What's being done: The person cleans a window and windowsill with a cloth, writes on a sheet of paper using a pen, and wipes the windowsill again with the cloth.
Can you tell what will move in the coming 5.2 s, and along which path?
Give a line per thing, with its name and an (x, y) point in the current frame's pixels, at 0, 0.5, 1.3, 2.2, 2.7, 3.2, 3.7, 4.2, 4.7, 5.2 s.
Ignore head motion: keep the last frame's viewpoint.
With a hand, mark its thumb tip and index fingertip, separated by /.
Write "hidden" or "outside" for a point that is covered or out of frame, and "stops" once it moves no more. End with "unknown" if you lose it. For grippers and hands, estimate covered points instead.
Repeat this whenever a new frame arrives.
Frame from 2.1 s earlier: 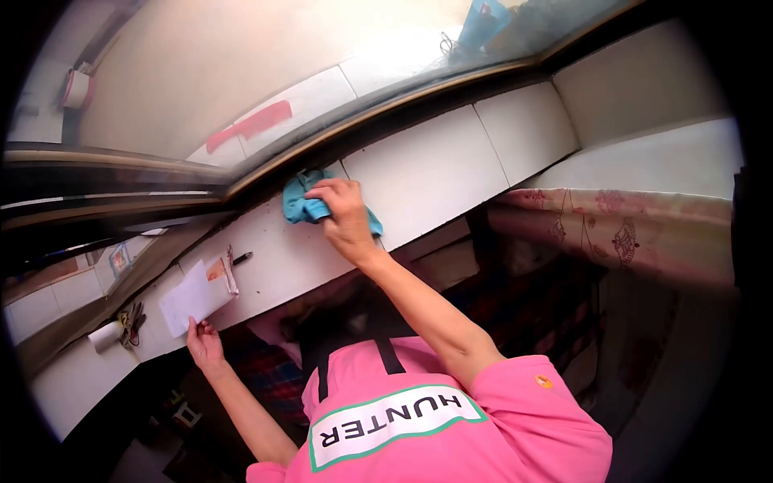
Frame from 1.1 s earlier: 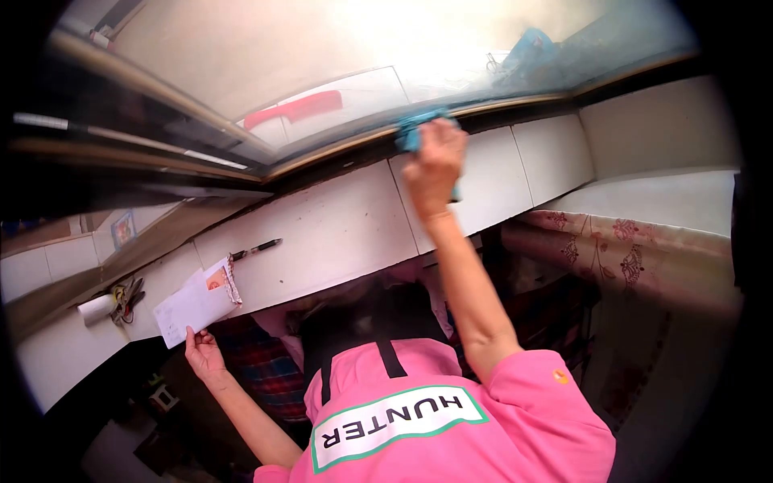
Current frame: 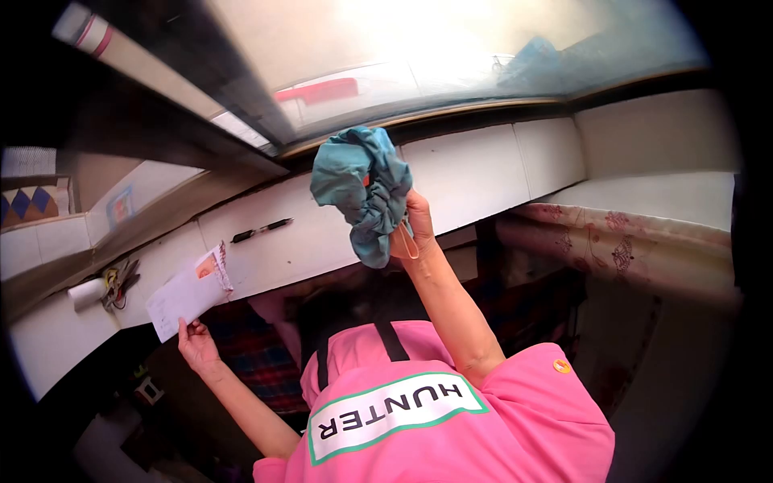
teal cleaning cloth: (362, 187) (573, 147) (317, 188) (360, 172) hidden hidden hidden hidden hidden (320, 187)
white paper pad with handwriting: (188, 293) (177, 296) (161, 315) (358, 242) (416, 212) (437, 197) (424, 195) (421, 199) (430, 202) (444, 190)
left hand: (178, 317)/(182, 314) (168, 323)/(170, 319) (161, 335)/(160, 334) (336, 266)/(337, 264) (404, 233)/(403, 232) (437, 222)/(435, 224) (429, 225)/(430, 227) (426, 231)/(427, 233) (434, 233)/(435, 233) (444, 216)/(445, 216)
right hand: (394, 176)/(367, 169) (569, 154)/(576, 152) (327, 209)/(309, 188) (363, 196)/(363, 168) (364, 210)/(374, 177) (369, 219)/(378, 186) (368, 218)/(375, 185) (374, 215)/(378, 181) (373, 221)/(373, 188) (368, 223)/(364, 192)

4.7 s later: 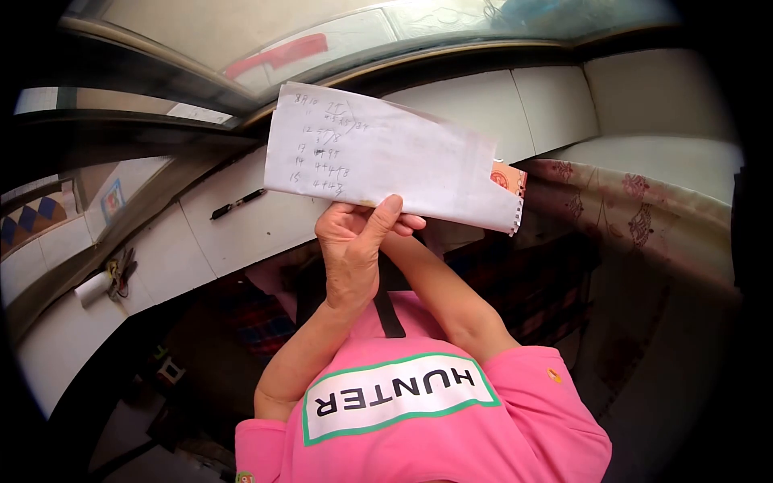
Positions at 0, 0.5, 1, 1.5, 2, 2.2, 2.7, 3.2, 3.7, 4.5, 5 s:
teal cleaning cloth: hidden (292, 152) (310, 153) (317, 155) (324, 156) stops
white paper pad with handwriting: (391, 159) (416, 145) (441, 135) (407, 140) (402, 139) (438, 116) (466, 129) (465, 122) stops
black pen: (238, 203) (238, 203) (238, 203) (238, 203) (238, 203) (238, 203) (238, 203) (238, 203) (230, 208) (493, 120) (451, 131)
left hand: (397, 198)/(400, 198) (419, 175)/(422, 174) (440, 160)/(442, 159) (398, 176)/(403, 171) (393, 164)/(403, 162) (404, 172)/(410, 172) (430, 156)/(433, 121) (431, 153)/(433, 115) (428, 156)/(427, 118) (422, 146)/(421, 118) (415, 142)/(413, 108)
right hand: (349, 184)/(343, 148) (345, 186)/(334, 153) (356, 172)/(348, 144) (572, 181)/(556, 156) (503, 180)/(506, 163) (524, 138)/(525, 112) (524, 133)/(527, 128) (458, 134)/(458, 112) (242, 212)/(241, 207) (473, 109)/(479, 110) (428, 120)/(440, 116)

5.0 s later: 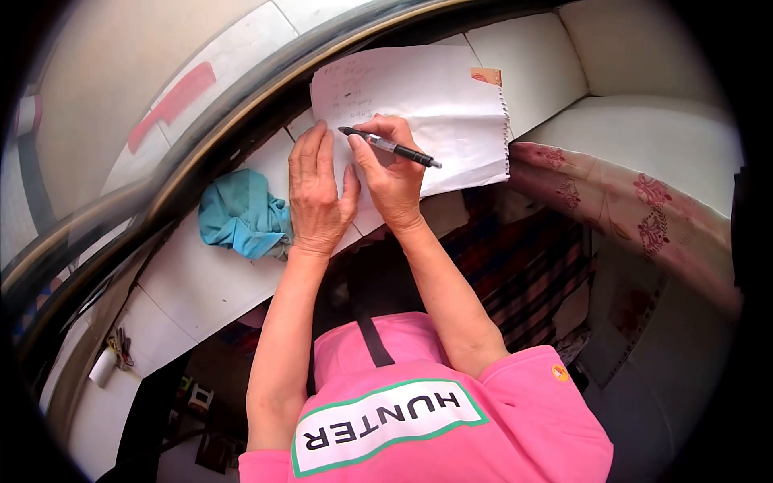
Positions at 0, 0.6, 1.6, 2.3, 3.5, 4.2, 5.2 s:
black pen: (389, 146) (381, 153) (389, 164) (398, 186) (402, 147) (381, 156) (371, 160)
right hand: (353, 140)/(368, 131) (348, 141)/(358, 132) (415, 174)/(414, 155) (396, 189)/(404, 183) (374, 140)/(361, 126) (357, 150)/(358, 133) (350, 151)/(353, 136)

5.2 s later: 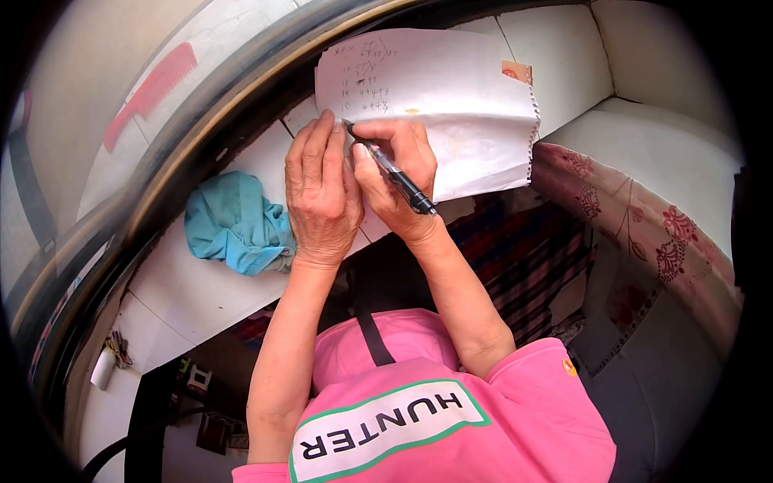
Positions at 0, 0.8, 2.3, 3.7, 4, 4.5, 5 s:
black pen: (389, 167) (401, 169) (395, 170) (391, 172) (414, 170) (427, 161) (415, 168)
left hand: (350, 159)/(341, 124) (344, 160)/(341, 128) (349, 160)/(346, 132) (349, 159)/(345, 134) (344, 163)/(349, 132) (343, 172)/(362, 126) (346, 171)/(360, 125)
right hand: (362, 153)/(367, 135) (366, 160)/(370, 139) (365, 154)/(373, 133) (363, 156)/(370, 139) (378, 154)/(387, 135) (393, 141)/(406, 123) (380, 146)/(394, 127)

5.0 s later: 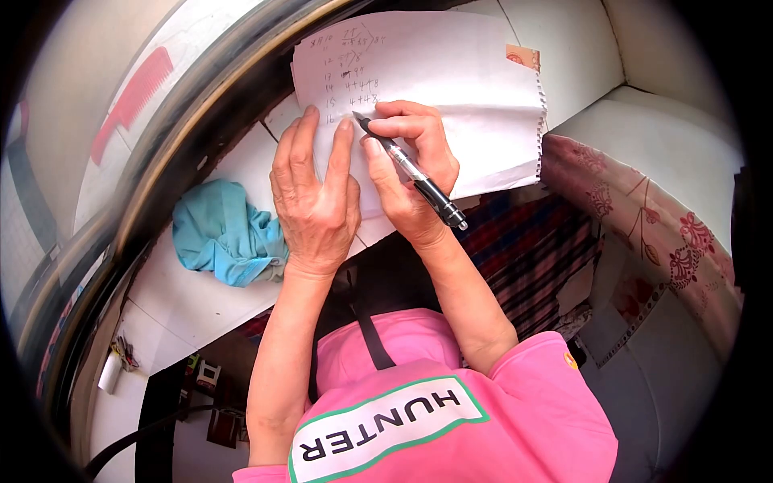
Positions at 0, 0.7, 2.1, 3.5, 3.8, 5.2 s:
black pen: (409, 169) (403, 172) (402, 174) (410, 176) (406, 178) (440, 176)
right hand: (370, 146)/(384, 124) (366, 149)/(376, 129) (367, 150)/(378, 132) (372, 151)/(382, 134) (369, 151)/(381, 132) (419, 153)/(431, 135)

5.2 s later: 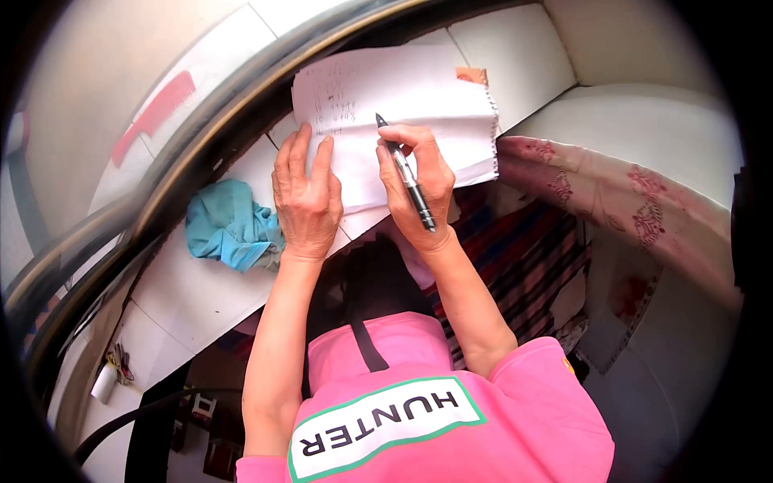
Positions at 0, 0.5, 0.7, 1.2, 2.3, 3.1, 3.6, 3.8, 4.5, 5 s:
teal cleaning cloth: (231, 225) (231, 225) (231, 225) (231, 225) (217, 258) (162, 417) (181, 305) (243, 194) (136, 326) (132, 336)
black pen: (406, 171) (373, 111) (378, 86) (372, 92) (377, 105) stops
left hand: (323, 172)/(329, 140) (297, 266)/(293, 238) (231, 333)/(222, 318) (170, 371)/(163, 361) (161, 352)/(155, 350) (227, 433)/(225, 428) (186, 408)/(182, 402) (186, 399)/(181, 393) (141, 393)/(136, 391) (125, 363)/(119, 361)
right hand: (383, 148)/(389, 132) (387, 106)/(383, 87) (393, 106)/(400, 83) (362, 123)/(353, 98) (229, 273)/(209, 257) (157, 417)/(158, 417) (189, 322)/(193, 315) (247, 221)/(239, 195) (149, 337)/(127, 333) (144, 344)/(124, 344)

